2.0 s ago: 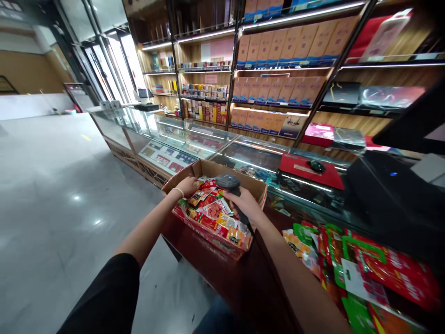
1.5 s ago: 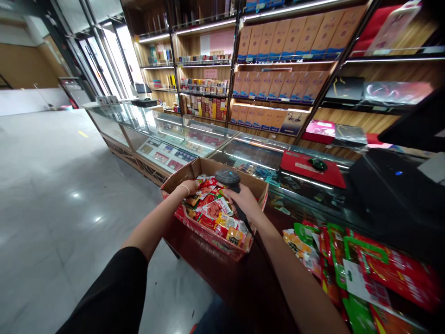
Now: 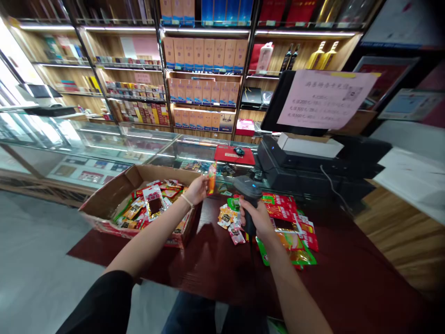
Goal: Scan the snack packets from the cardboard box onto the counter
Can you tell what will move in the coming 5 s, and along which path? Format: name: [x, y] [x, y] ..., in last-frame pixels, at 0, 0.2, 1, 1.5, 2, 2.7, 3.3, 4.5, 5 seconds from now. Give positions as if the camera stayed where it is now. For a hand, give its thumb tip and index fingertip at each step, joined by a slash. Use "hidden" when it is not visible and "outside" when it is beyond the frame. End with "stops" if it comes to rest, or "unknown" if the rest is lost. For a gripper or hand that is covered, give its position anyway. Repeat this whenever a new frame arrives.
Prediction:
black barcode scanner: [248, 192] [252, 196] [238, 204] [271, 207] [331, 220] [311, 211] [200, 188] [187, 192] [223, 195]
red-edged orange snack packet: [211, 179] [211, 180] [215, 178] [223, 182] [272, 200] [272, 204] stops
white snack packet with dark window: [154, 202] [154, 202] [154, 202] [154, 202] [154, 202] [154, 202] [154, 202] [156, 183] [185, 171]
left hand: [211, 177]/[214, 178] [209, 168]/[219, 178] [216, 179]/[214, 175] [225, 184]/[223, 180] [265, 199]/[273, 198] [259, 196]/[261, 194] [162, 188]/[162, 185] [148, 175]/[148, 175] [170, 164]/[169, 163]
right hand: [240, 199]/[240, 202] [243, 203]/[244, 206] [233, 215]/[237, 203] [263, 213]/[267, 215] [319, 224]/[324, 231] [299, 217]/[300, 222] [193, 198]/[197, 200] [180, 200]/[185, 201] [217, 206]/[223, 201]

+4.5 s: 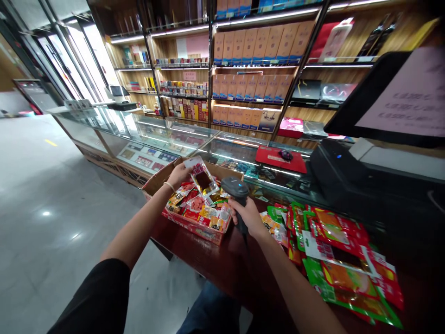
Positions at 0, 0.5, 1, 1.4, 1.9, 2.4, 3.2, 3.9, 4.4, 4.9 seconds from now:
black barcode scanner: [236, 192] [278, 204] [345, 234] outside outside outside [264, 192] [227, 193] [228, 193] [251, 196]
white snack packet with dark window: [202, 176] [232, 170] [271, 194] [364, 232] [353, 241] stops
white snack packet with dark window: hidden hidden hidden [216, 211] [216, 211] [216, 211] hidden hidden hidden [208, 178]
left hand: [197, 168]/[196, 168] [221, 161]/[219, 160] [271, 181]/[266, 176] [353, 227]/[371, 226] [369, 272]/[372, 260] [352, 249]/[357, 240] [209, 184]/[210, 181] [194, 208]/[196, 199] [199, 206]/[198, 203] [204, 173]/[203, 175]
right hand: [229, 199]/[232, 201] [270, 215]/[275, 210] [331, 239]/[332, 241] outside outside outside [256, 200]/[255, 202] [222, 201]/[224, 203] [222, 201]/[225, 203] [244, 204]/[244, 205]

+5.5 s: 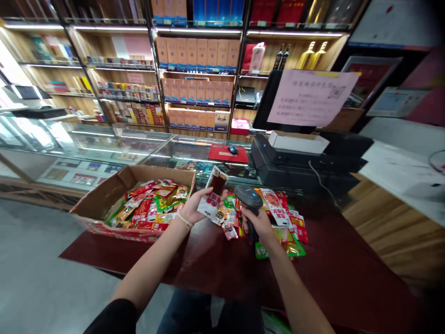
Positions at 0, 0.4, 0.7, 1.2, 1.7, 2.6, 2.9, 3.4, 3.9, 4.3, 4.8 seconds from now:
black barcode scanner: [249, 200] [263, 213] [246, 218] [268, 219] [316, 227] [292, 216] [241, 201] [189, 189] [203, 191] [219, 194] [234, 202]
white snack packet with dark window: [213, 192] [225, 207] [221, 209] [222, 205] [267, 200] [265, 207] stops
large green snack packet: hidden hidden hidden hidden hidden [170, 194] [170, 194] [170, 194] [170, 194] [173, 184] [187, 177]
left hand: [213, 188]/[223, 191] [225, 209]/[225, 209] [221, 212]/[220, 215] [221, 208]/[221, 203] [266, 200]/[259, 196] [249, 195]/[248, 189] [199, 188]/[199, 183] [161, 194]/[162, 191] [172, 210]/[177, 193] [168, 186]/[166, 188] [197, 188]/[193, 179]
right hand: [240, 208]/[245, 219] [256, 219]/[259, 223] [243, 227]/[245, 220] [262, 227]/[265, 226] [305, 232]/[308, 237] [280, 222]/[284, 232] [233, 209]/[237, 216] [181, 198]/[189, 201] [196, 198]/[201, 200] [210, 202]/[214, 203] [226, 209]/[231, 217]

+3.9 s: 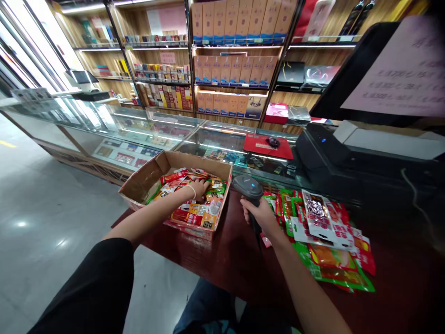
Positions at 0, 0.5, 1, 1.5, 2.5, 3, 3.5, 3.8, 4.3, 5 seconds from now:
black barcode scanner: [249, 191] [271, 199] [293, 213] [312, 228] outside outside [374, 244] [301, 212] [227, 186] [219, 182]
large green snack packet: [214, 187] [213, 178] [238, 176] [256, 193] [328, 202] [327, 202] [323, 202] stops
left hand: [205, 202]/[209, 185] [206, 179]/[203, 180] [247, 190]/[240, 177] [267, 202]/[258, 197] [322, 206]/[327, 207] [329, 215]/[327, 209] [300, 205]/[305, 200] [243, 190]/[246, 184] [187, 177]/[188, 173] [196, 179]/[194, 180]
right hand: [241, 199]/[244, 200] [260, 208]/[261, 208] [282, 221]/[285, 230] [304, 238]/[305, 240] [427, 278]/[418, 288] [433, 285]/[426, 295] [356, 249]/[354, 260] [289, 221]/[287, 223] [219, 194]/[223, 196] [213, 189]/[216, 191]

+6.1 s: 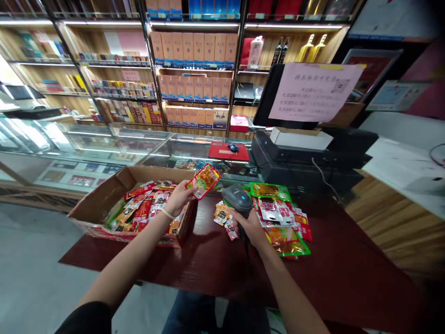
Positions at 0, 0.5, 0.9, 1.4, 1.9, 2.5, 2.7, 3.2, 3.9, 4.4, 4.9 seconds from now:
black barcode scanner: [238, 201] [265, 205] [279, 216] [265, 209] [217, 197] [176, 190] [175, 189] [177, 191] [204, 189] [217, 185] [222, 188]
red-edged orange snack packet: [204, 181] [223, 196] [222, 205] [216, 204] stops
red snack packet with white lettering: hidden hidden hidden hidden hidden hidden hidden [137, 190] [155, 186] [175, 172] [185, 170]
left hand: [199, 186]/[194, 185] [213, 195]/[211, 195] [224, 213]/[222, 211] [226, 216]/[227, 206] [172, 199]/[176, 195] [151, 223]/[155, 218] [147, 235]/[153, 229] [143, 193]/[142, 192] [145, 171]/[170, 177] [174, 166]/[179, 168] [182, 174]/[181, 173]
right hand: [230, 210]/[236, 220] [256, 212]/[259, 220] [270, 221]/[273, 231] [256, 216]/[258, 223] [209, 205]/[213, 209] [168, 199]/[174, 201] [168, 199]/[174, 201] [170, 200]/[175, 201] [197, 198]/[201, 200] [211, 193]/[217, 199] [217, 196]/[223, 198]

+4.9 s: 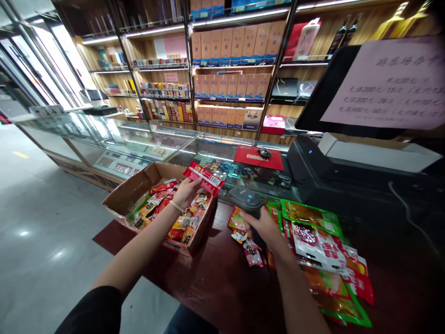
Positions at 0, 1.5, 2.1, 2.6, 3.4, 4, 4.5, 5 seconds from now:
black barcode scanner: [246, 204] [289, 199] [239, 204] [244, 203] [238, 211] [292, 200] [294, 202] [255, 204]
red snack packet with white lettering: [204, 178] [251, 227] stops
small pink and white snack packet: hidden hidden hidden [187, 202] [200, 183] [237, 201] [256, 241] [256, 241]
left hand: [203, 179]/[202, 178] [211, 191]/[215, 190] [176, 208]/[184, 197] [176, 211]/[181, 206] [195, 183]/[189, 186] [232, 202]/[229, 201] [242, 212]/[247, 209] [194, 195]/[194, 193]
right hand: [238, 214]/[246, 217] [276, 208]/[275, 207] [230, 214]/[237, 225] [233, 213]/[239, 220] [232, 225]/[237, 219] [280, 209]/[285, 219] [283, 210]/[288, 219] [246, 215]/[253, 221]

